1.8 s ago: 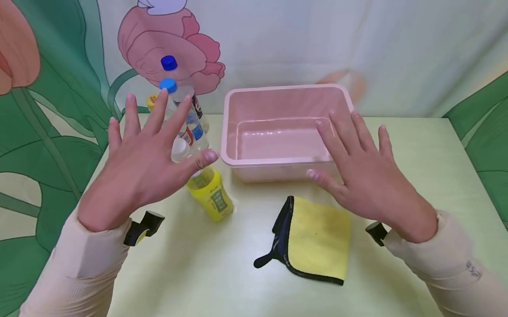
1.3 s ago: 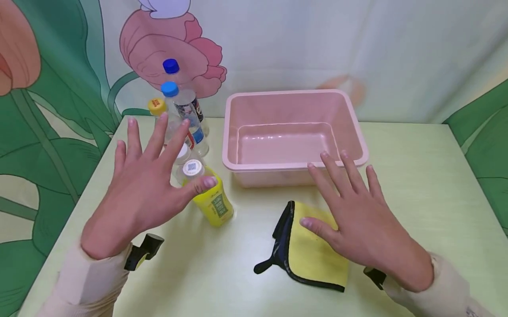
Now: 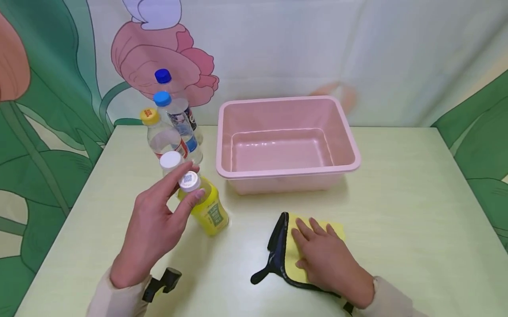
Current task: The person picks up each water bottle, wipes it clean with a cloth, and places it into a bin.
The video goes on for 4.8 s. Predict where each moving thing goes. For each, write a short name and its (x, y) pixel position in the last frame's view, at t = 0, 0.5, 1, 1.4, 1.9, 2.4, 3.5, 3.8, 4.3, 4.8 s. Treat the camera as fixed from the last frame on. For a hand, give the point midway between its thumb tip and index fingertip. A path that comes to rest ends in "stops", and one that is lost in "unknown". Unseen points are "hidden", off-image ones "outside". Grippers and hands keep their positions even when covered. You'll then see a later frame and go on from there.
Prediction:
yellow-label bottle with white cap: (206, 206) (210, 208) (233, 208) (259, 211) (270, 200) (275, 203) (276, 205) (283, 214) (278, 215) (275, 208)
yellow cloth with black trim: (303, 250) (298, 248) (303, 225) (293, 212) (289, 209) (294, 217) (297, 227) (297, 245) (304, 227) (291, 242)
left hand: (201, 175) (199, 177) (223, 177) (254, 176) (267, 180) (278, 186) (280, 188) (282, 192) (279, 189) (278, 192)
right hand: (285, 238) (290, 226) (293, 203) (286, 187) (282, 184) (284, 192) (284, 202) (282, 222) (290, 203) (284, 220)

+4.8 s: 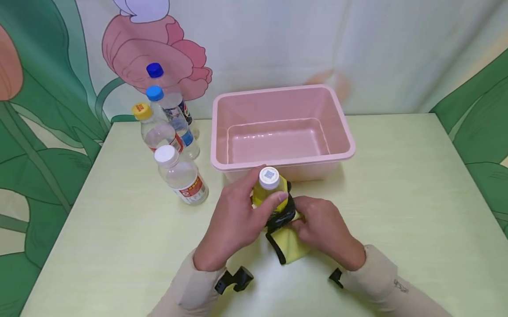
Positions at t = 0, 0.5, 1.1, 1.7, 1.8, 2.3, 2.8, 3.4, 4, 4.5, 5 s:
yellow-label bottle with white cap: (270, 199) (268, 195) (269, 200) (271, 201) (270, 199) (273, 204) (270, 207) (264, 203) (262, 186) (250, 166) (243, 141)
yellow cloth with black trim: (287, 232) (288, 221) (293, 205) (296, 235) (295, 218) (295, 231) (303, 236) (310, 229) stops
left hand: (272, 183) (272, 177) (269, 183) (270, 184) (271, 183) (276, 192) (272, 196) (267, 191) (265, 175) (253, 152) (246, 129)
right hand: (281, 211) (283, 200) (287, 184) (285, 210) (285, 197) (284, 207) (290, 213) (301, 209) stops

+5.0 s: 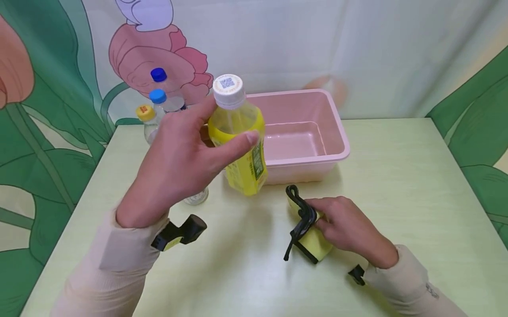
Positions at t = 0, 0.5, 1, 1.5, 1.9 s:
yellow-label bottle with white cap: (240, 141) (235, 117) (234, 107) (238, 104) (239, 100)
left hand: (243, 130) (240, 104) (238, 93) (241, 87) (242, 84)

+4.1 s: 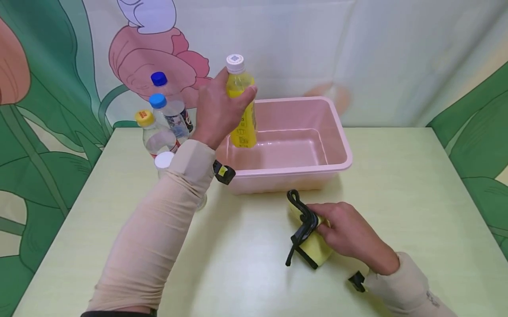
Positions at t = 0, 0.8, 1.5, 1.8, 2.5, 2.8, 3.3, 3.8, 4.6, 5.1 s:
yellow-label bottle with white cap: (241, 107) (239, 115) (241, 128) stops
clear bottle with white cap: (165, 164) (165, 164) (165, 164) (165, 164) (165, 164) (165, 164) (165, 164) (165, 164) (184, 183) (196, 188)
left hand: (243, 89) (239, 97) (240, 111) (240, 112) (231, 96) (224, 100) (205, 130) (182, 150) (180, 161) (191, 164)

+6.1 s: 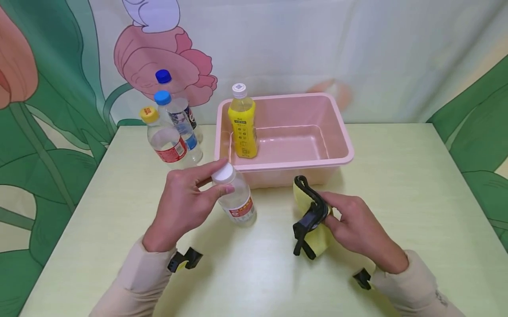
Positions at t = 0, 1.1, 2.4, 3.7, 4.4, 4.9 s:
clear bottle with white cap: (236, 195) (279, 207) (280, 206) (285, 206) stops
yellow cloth with black trim: (311, 219) (306, 208) (296, 228) (305, 235) (300, 231) (300, 236)
left hand: (228, 172) (276, 183) (279, 187) (282, 187) (283, 186) (282, 194)
right hand: (303, 203) (300, 188) (287, 203) (296, 206) stops

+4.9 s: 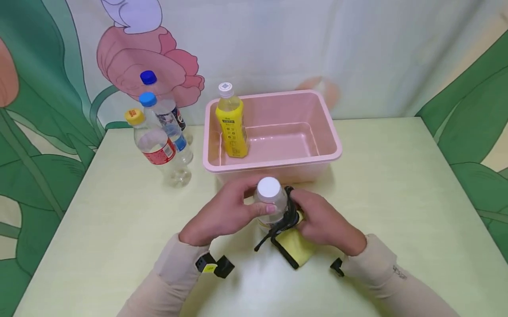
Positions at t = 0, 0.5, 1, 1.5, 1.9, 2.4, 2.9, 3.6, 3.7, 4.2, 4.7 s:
clear bottle with white cap: (270, 203) (270, 207) (273, 209) (271, 187) (272, 174) (270, 143) (270, 125) (270, 115) (270, 114) (269, 113) (269, 121)
yellow cloth with black trim: (291, 234) (296, 215) (300, 237) stops
left hand: (271, 193) (276, 191) (277, 195) (276, 175) (274, 161) (274, 130) (274, 110) (272, 99) (271, 98) (270, 100) (270, 111)
right hand: (286, 208) (284, 196) (288, 210) (292, 211) (293, 211) stops

